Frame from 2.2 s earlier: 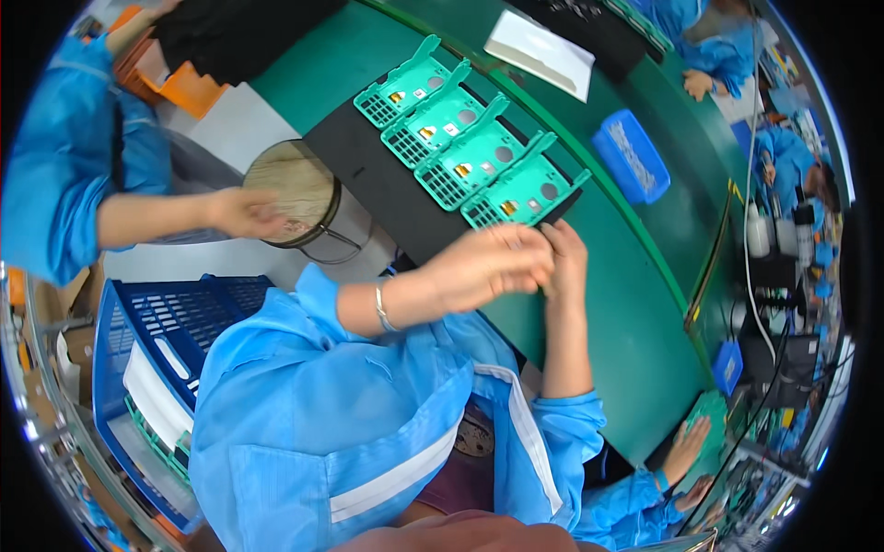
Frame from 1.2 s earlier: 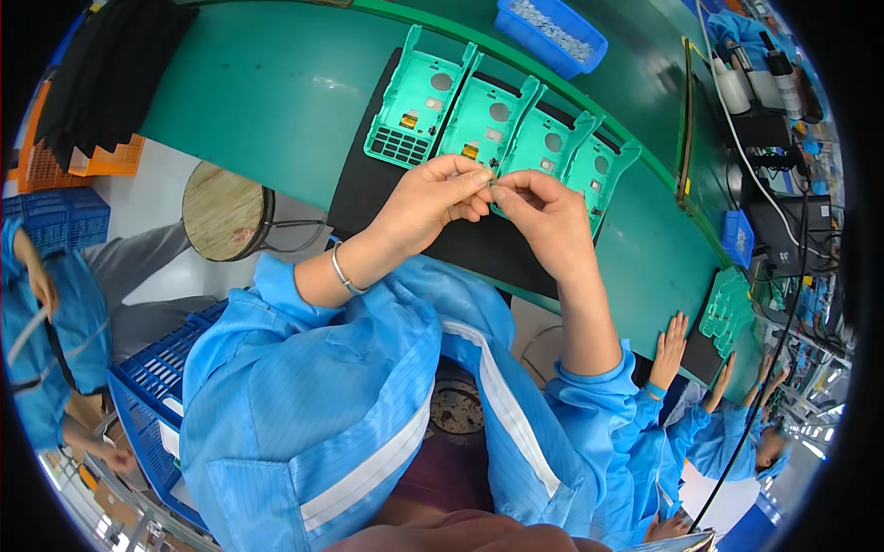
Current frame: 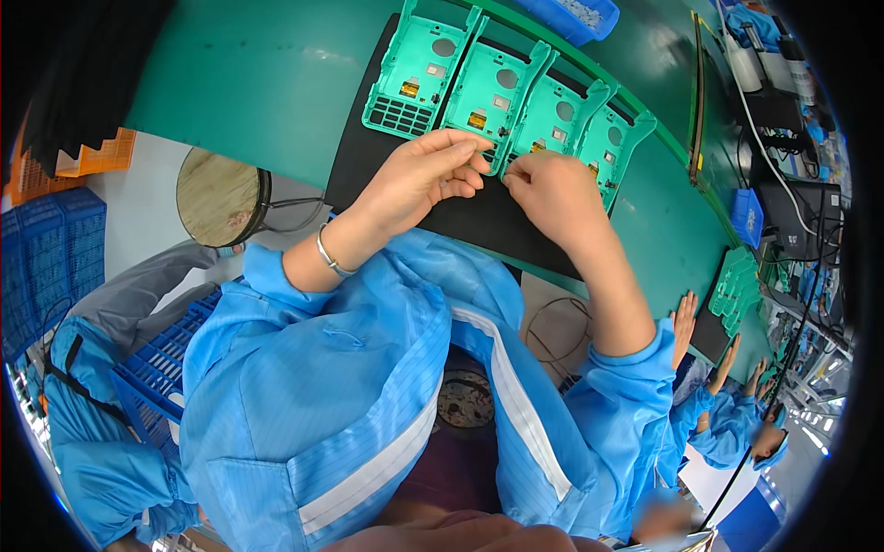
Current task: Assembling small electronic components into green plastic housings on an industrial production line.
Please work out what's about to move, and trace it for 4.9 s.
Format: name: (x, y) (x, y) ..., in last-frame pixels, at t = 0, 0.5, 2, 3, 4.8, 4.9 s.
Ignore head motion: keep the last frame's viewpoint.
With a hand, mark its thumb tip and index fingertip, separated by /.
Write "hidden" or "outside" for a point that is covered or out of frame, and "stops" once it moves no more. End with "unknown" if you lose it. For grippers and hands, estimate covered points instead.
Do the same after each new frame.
handful of small translucent white parts: hidden hidden hidden (471, 136) (439, 173) (438, 173)
left hand: (466, 143)/(488, 146) (500, 188)/(504, 172) (492, 156)/(503, 165) (463, 90)/(501, 100) (453, 132)/(478, 134) (453, 132)/(479, 134)
right hand: (514, 176)/(522, 178) (538, 194)/(539, 187) (584, 138)/(581, 145) (520, 171)/(522, 162) (555, 137)/(561, 139) (555, 137)/(561, 138)

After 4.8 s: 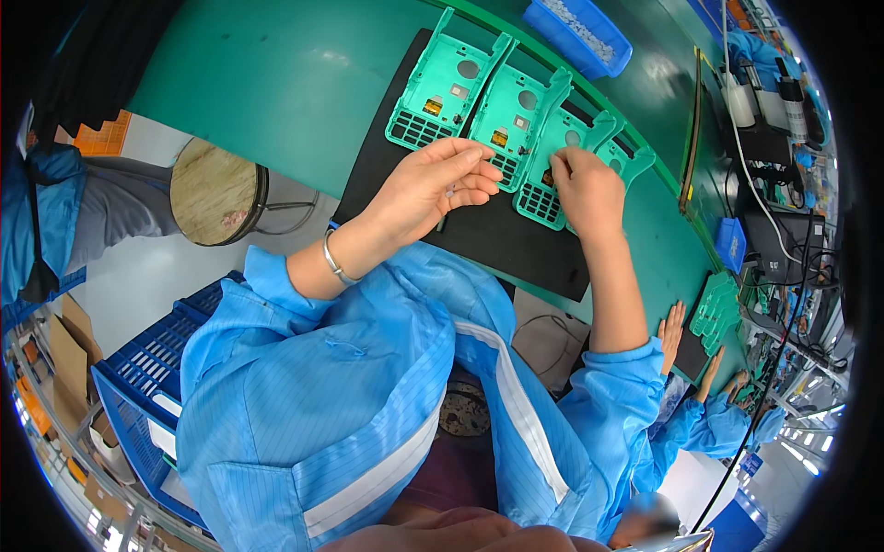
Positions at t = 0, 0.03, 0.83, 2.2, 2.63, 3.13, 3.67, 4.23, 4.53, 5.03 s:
handful of small translucent white parts: (452, 190) (451, 190) hidden hidden (435, 185) hidden hidden hidden hidden hidden
left hand: (468, 152)/(491, 154) (469, 152)/(491, 154) (468, 155)/(484, 155) (454, 139)/(466, 142) (452, 144)/(470, 143) (457, 151)/(471, 150) (452, 147)/(466, 144) (419, 144)/(434, 148) (419, 139)/(434, 139) (413, 134)/(428, 131)
right hand: (559, 160)/(564, 162) (558, 161)/(564, 161) (555, 146)/(554, 149) (547, 168)/(542, 150) (497, 175)/(492, 161) (481, 167)/(481, 158) (498, 136)/(497, 141) (507, 111)/(507, 115) (505, 111)/(506, 108) (511, 135)/(500, 111)

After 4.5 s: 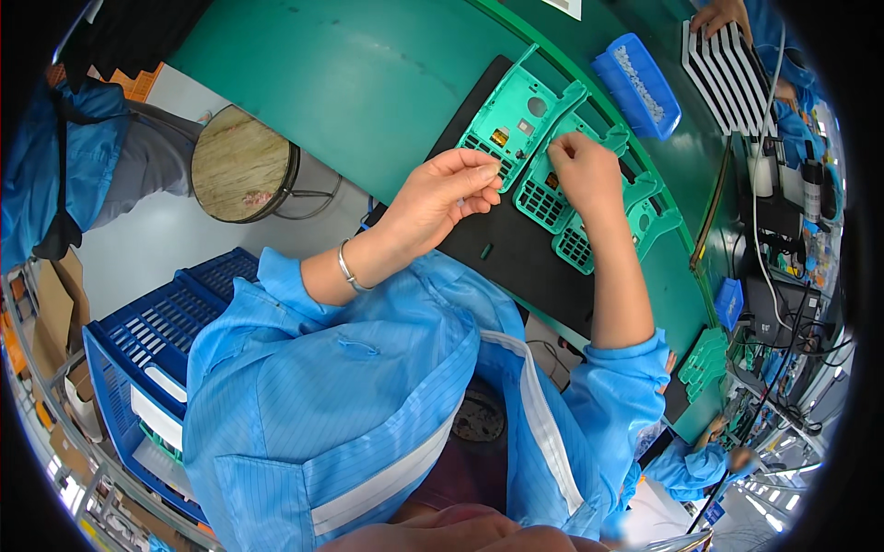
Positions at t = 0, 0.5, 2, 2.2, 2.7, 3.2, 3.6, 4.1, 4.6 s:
black foam mat with four green housings: (530, 204) (530, 204) (530, 204) (530, 204) (530, 204) (530, 204) (574, 244) (631, 303) (667, 317)
right hand: (557, 151)/(556, 148) (558, 175)/(552, 151) (514, 110)/(512, 113) (512, 107)/(514, 107) (515, 140)/(508, 110) (644, 266)/(650, 255) (643, 285)/(646, 277) (691, 327)/(696, 326) (558, 186)/(557, 167)

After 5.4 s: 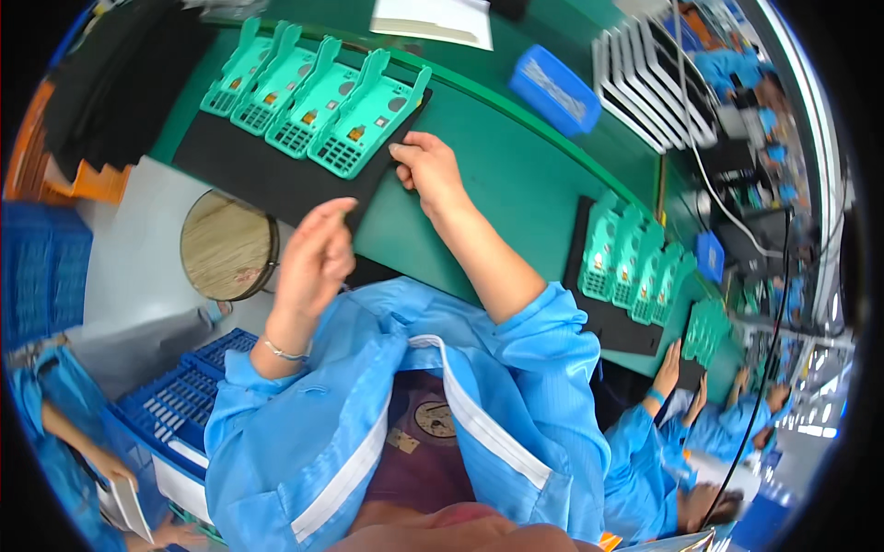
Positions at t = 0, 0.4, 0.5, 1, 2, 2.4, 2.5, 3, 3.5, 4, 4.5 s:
black foam mat with four green housings: (297, 138) (406, 205) (406, 205) (427, 212) (433, 215) stops
handful of small translucent white parts: hidden hidden hidden hidden (406, 205) (416, 206) (422, 208) (424, 213) hidden hidden hidden
left hand: (332, 216)/(351, 202) (260, 161)/(269, 149) (263, 150)/(269, 139) (312, 150)/(321, 144) (390, 163)/(429, 159) (408, 164)/(444, 163) (413, 167)/(448, 166) (432, 186)/(458, 182) (440, 206)/(458, 202) (441, 212)/(457, 206) (448, 204)/(462, 200)
right hand: (397, 147)/(401, 143) (540, 243)/(551, 223) (550, 249)/(562, 231) (565, 228)/(574, 216) (416, 227)/(422, 218) (428, 228)/(432, 220) (432, 229)/(437, 223) (506, 216)/(506, 219) (521, 206)/(524, 209) (525, 197)/(525, 203) (530, 188)/(530, 196)

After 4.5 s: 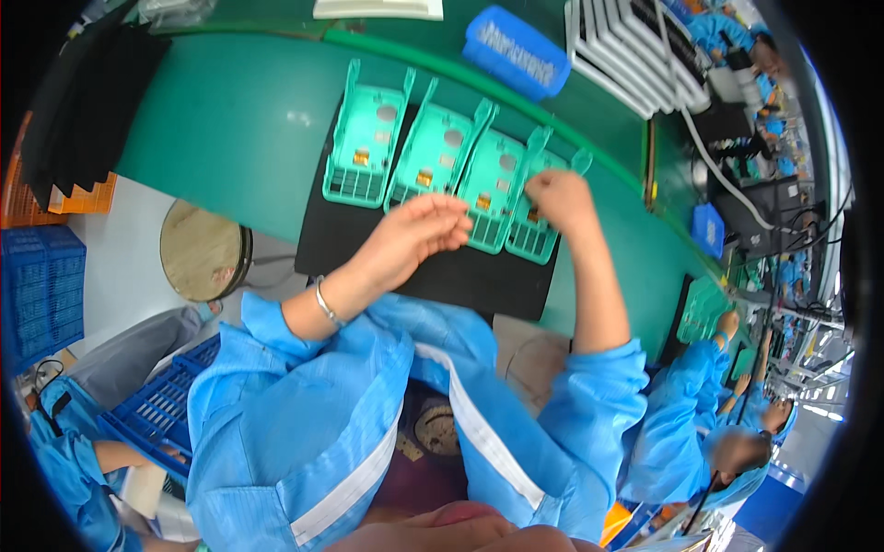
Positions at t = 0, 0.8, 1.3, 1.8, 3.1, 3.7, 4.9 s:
left hand: (450, 213)/(465, 207) (453, 220)/(468, 214) (452, 224)/(467, 218) (455, 225)/(470, 219) (414, 217)/(430, 209) (405, 218)/(423, 212) (400, 225)/(417, 217)
right hand: (533, 184)/(533, 191) (532, 188)/(531, 196) (535, 191)/(530, 192) (533, 213)/(527, 195) (536, 199)/(540, 205) (526, 195)/(534, 200) (465, 174)/(471, 180)

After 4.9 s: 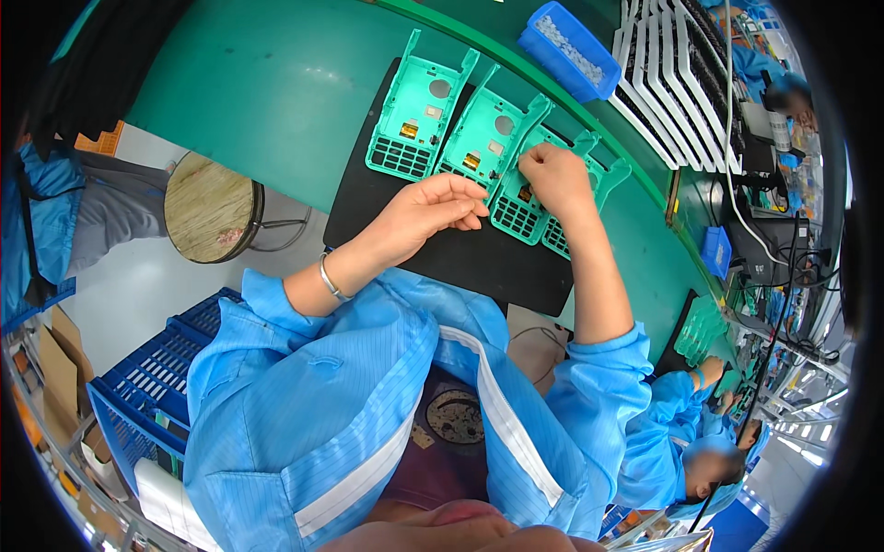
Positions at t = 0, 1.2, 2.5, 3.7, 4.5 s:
left hand: (468, 203)/(484, 197) (402, 154)/(436, 138) (392, 166)/(412, 143) (394, 175)/(413, 155) (391, 173)/(412, 155)
right hand: (525, 161)/(527, 167) (489, 187)/(489, 173) (469, 133)/(470, 130) (449, 124)/(453, 134) (451, 154)/(442, 131)

